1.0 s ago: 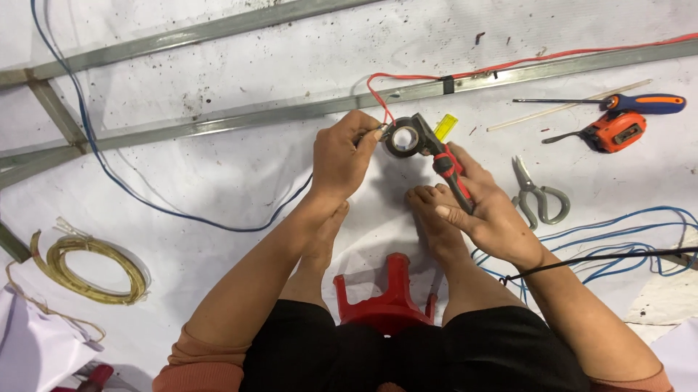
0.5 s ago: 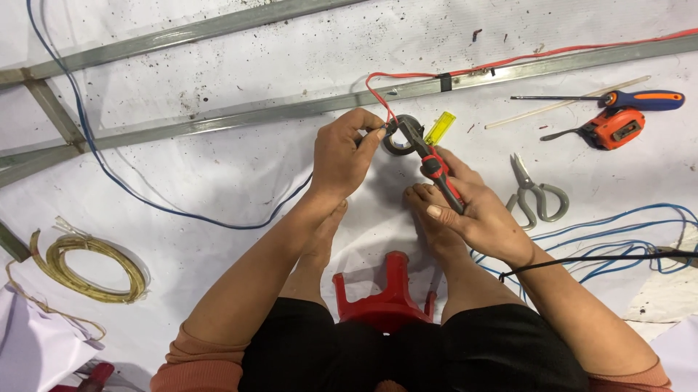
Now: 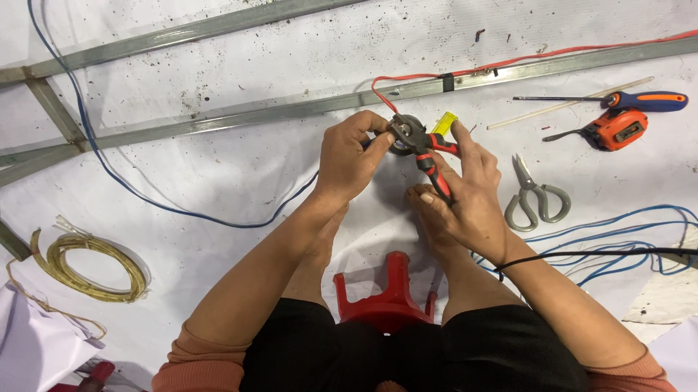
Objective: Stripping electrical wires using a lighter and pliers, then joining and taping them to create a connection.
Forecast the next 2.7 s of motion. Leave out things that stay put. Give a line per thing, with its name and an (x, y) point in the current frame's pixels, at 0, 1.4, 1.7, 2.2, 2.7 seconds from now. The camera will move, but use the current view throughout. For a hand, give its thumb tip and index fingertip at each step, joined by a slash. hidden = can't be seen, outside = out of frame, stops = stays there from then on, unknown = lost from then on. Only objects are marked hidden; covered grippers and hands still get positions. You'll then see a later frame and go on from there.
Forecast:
red and black pliers: (421, 150) (442, 144) (423, 156) (424, 174) (417, 176)
right hand: (421, 193)/(428, 149) (428, 187)/(423, 154) (420, 193)/(418, 151) (428, 236)/(405, 201) (420, 217)/(402, 194)

